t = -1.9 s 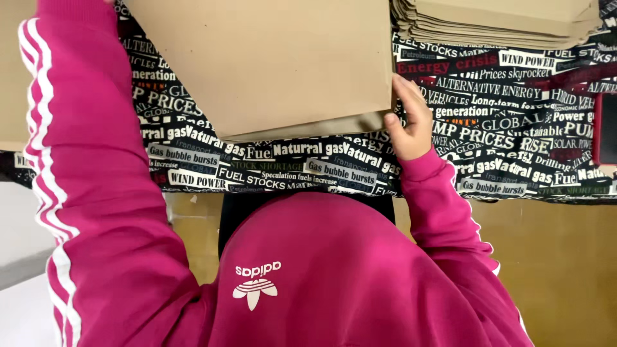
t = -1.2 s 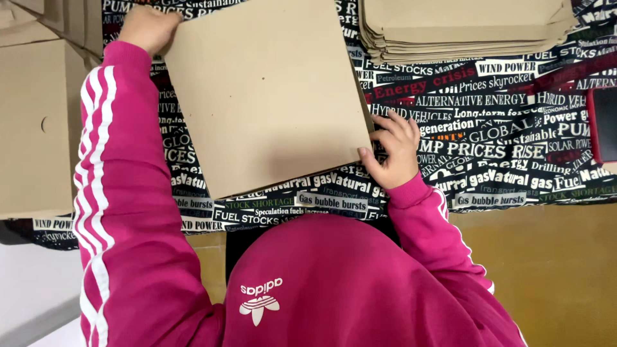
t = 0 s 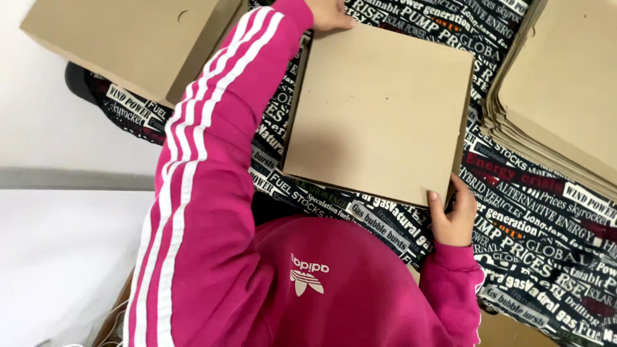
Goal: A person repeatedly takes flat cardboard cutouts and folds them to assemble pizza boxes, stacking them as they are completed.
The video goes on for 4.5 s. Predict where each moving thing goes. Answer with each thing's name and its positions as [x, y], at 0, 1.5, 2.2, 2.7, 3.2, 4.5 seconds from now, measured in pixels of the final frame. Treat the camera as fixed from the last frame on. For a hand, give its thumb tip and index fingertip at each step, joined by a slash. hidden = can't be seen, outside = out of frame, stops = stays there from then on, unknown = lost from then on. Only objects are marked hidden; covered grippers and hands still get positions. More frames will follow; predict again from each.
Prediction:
closed cardboard pizza box: [381, 113] [339, 147] [80, 45] [76, 44] [99, 22] [172, 104]
cardboard box lid with holes: [569, 82] [569, 82] [569, 82] [569, 82] [569, 82] outside
left hand: [355, 21]/[341, 20] [266, 79]/[278, 71] [40, 75]/outside [165, 91]/[95, 97] [166, 73]/[100, 66] [253, 152]/[250, 142]
right hand: [434, 193]/[452, 175] [440, 168]/[456, 158] [430, 167]/[465, 146] [421, 168]/[445, 145] [421, 171]/[445, 149] [552, 98]/[544, 102]

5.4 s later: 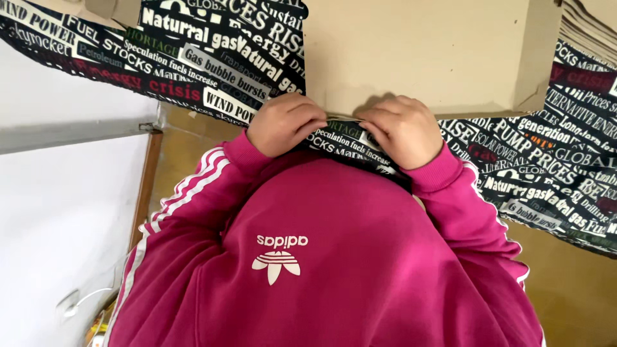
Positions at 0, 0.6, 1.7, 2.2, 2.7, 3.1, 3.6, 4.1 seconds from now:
cardboard box lid with holes: [424, 53] [450, 47] outside [382, 26] [371, 25] [382, 28] outside [395, 5]
left hand: [325, 121]/[326, 118] [335, 116]/[330, 119] [285, 63]/[285, 60] [291, 100]/[292, 75] [286, 109]/[286, 106] [311, 102]/[302, 103] [277, 50]/[278, 44] [342, 111]/[347, 108]
right hand: [358, 122]/[357, 116] [347, 119]/[343, 114] [434, 82]/[416, 69] [337, 128]/[340, 98] [319, 107]/[322, 103] [312, 107]/[314, 102] [356, 129]/[345, 124] [371, 131]/[380, 98]

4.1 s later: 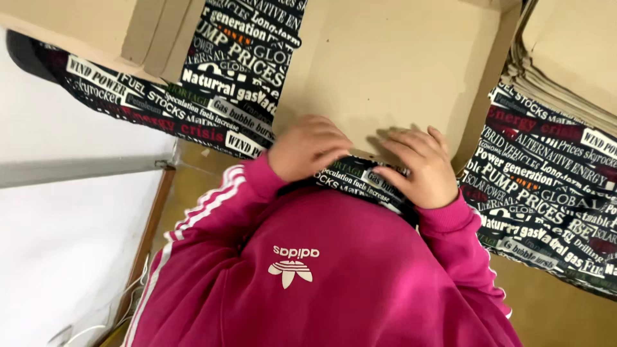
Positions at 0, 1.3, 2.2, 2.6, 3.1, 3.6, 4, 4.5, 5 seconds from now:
cardboard box lid with holes: [390, 72] [396, 84] [426, 55] outside outside stops
cardboard box base tray: [578, 48] [578, 48] [578, 48] [578, 48] [578, 48] [593, 32] [580, 53] [465, 156] [466, 164]
left hand: [348, 151]/[353, 149] [309, 138]/[308, 141] [319, 134]/[316, 128] [307, 15]/[306, 6] [343, 110]/[346, 91] [323, 135]/[319, 125] [334, 135]/[331, 125] [403, 198]/[400, 197] [401, 200]/[397, 200]
right hand: [374, 169]/[381, 141] [318, 145]/[316, 141] [432, 154]/[479, 107] [461, 146]/[504, 114] [535, 118]/[565, 91] [542, 62]/[548, 48] [580, 62]/[580, 54] [423, 197]/[418, 190] [413, 201]/[412, 194]

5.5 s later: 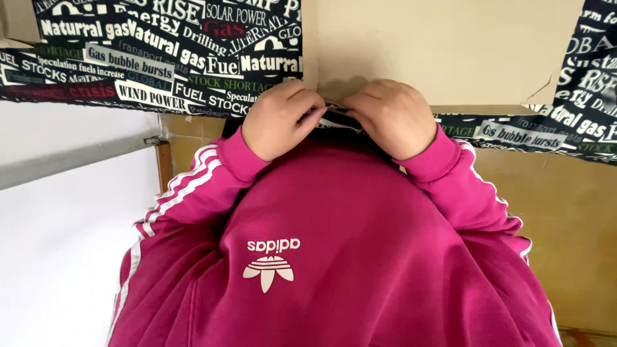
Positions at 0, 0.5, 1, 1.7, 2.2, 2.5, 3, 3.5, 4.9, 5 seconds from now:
cardboard box base tray: [434, 50] [434, 55] [447, 24] [419, 10] [417, 14] [408, 35] [400, 15] outside [340, 9] outside
left hand: [321, 108]/[320, 108] [325, 109]/[326, 109] [339, 115]/[339, 80] [310, 118]/[312, 57] [313, 123]/[314, 64] [315, 127]/[316, 51] [286, 38]/outside outside outside outside
right hand: [349, 109]/[346, 104] [344, 109]/[340, 106] [364, 112]/[364, 83] outside outside outside outside [565, 6]/outside outside outside

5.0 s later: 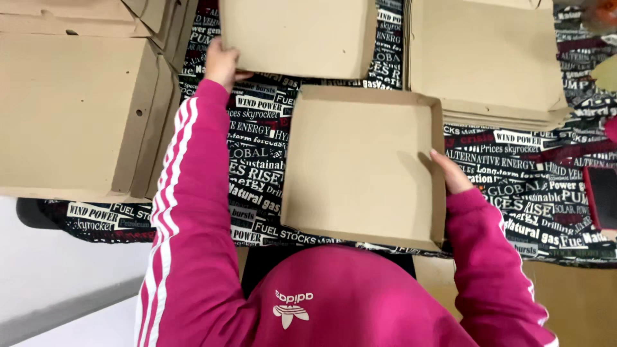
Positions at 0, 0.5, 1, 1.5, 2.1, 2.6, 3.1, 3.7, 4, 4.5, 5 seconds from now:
cardboard box lid with holes: [297, 34] [280, 32] [316, 17] [338, 26] [328, 115] [317, 156] [321, 159] [319, 143] stops
cardboard box base tray: [364, 166] [317, 135] [317, 135] [317, 135] [317, 135] hidden hidden hidden hidden hidden hidden
left hand: [237, 52]/[229, 37] [209, 27]/[183, 9] [252, 33]/[244, 18] [244, 41]/[237, 26] [242, 87]/[249, 72] [241, 143]/[230, 96] [255, 233]/[236, 182] [263, 211]/[232, 175] [260, 199]/[241, 168] [266, 199]/[254, 167] [266, 203]/[257, 171]
right hand: [429, 151]/[416, 152] [382, 47]/[409, 18] [390, 18]/[403, 16] [377, 30]/[385, 42] [371, 81]/[378, 69] [381, 139]/[386, 104] [395, 222]/[403, 172] [389, 204]/[406, 166] [390, 193]/[405, 166] [389, 191]/[410, 164] [388, 193]/[405, 164]

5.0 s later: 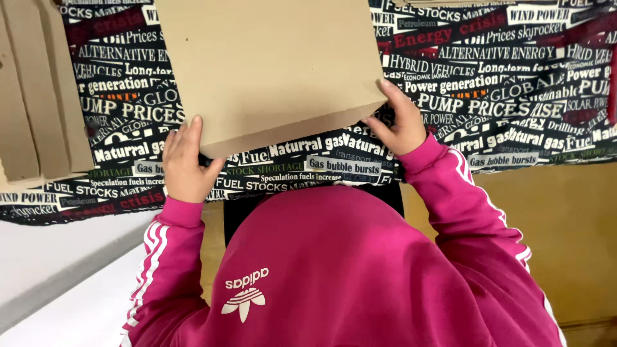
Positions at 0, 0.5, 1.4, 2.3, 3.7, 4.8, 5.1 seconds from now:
cardboard box lid with holes: [275, 66] [272, 59] [136, 20] outside outside stops
flat cardboard box cutout: outside outside outside outside outside [316, 110] [308, 119]
left hand: [223, 153]/[197, 118] [242, 159]/[201, 114] [119, 148]/[95, 123] outside [186, 161]/[186, 156] [279, 173]/[279, 173] [279, 172]/[282, 170]
right hand: [365, 118]/[383, 80] [365, 119]/[375, 93] [385, 87]/[380, 43] [381, 71]/[371, 53] outside [291, 165]/[290, 162] [292, 174]/[293, 168]

